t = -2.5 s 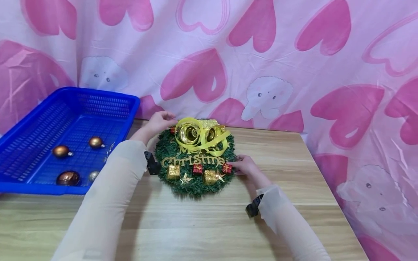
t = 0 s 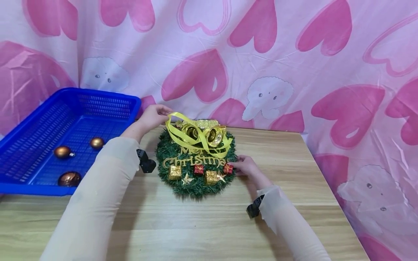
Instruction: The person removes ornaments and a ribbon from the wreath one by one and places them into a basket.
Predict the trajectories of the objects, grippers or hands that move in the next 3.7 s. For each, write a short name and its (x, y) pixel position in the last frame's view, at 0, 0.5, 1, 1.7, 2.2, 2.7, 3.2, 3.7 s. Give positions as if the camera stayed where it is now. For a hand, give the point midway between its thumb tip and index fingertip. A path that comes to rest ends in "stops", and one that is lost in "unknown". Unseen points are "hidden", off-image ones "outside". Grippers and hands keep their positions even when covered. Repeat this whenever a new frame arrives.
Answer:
yellow satin ribbon: (199, 135) (197, 133) (185, 129) (173, 128) (163, 128) (151, 127) (138, 127) (126, 127)
left hand: (170, 114) (167, 111) (159, 107) (142, 107) (130, 107) (114, 105) (96, 108) (78, 108)

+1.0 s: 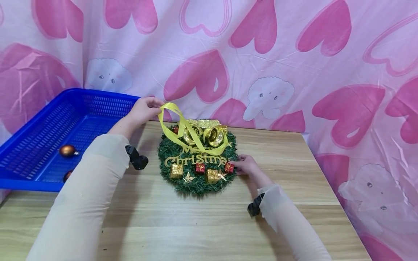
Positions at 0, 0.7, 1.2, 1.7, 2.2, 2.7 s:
yellow satin ribbon: (186, 128) (175, 127) (165, 127) (154, 127) (141, 126) (129, 126)
left hand: (161, 107) (145, 106) (133, 106) (118, 105) (100, 107) (83, 108)

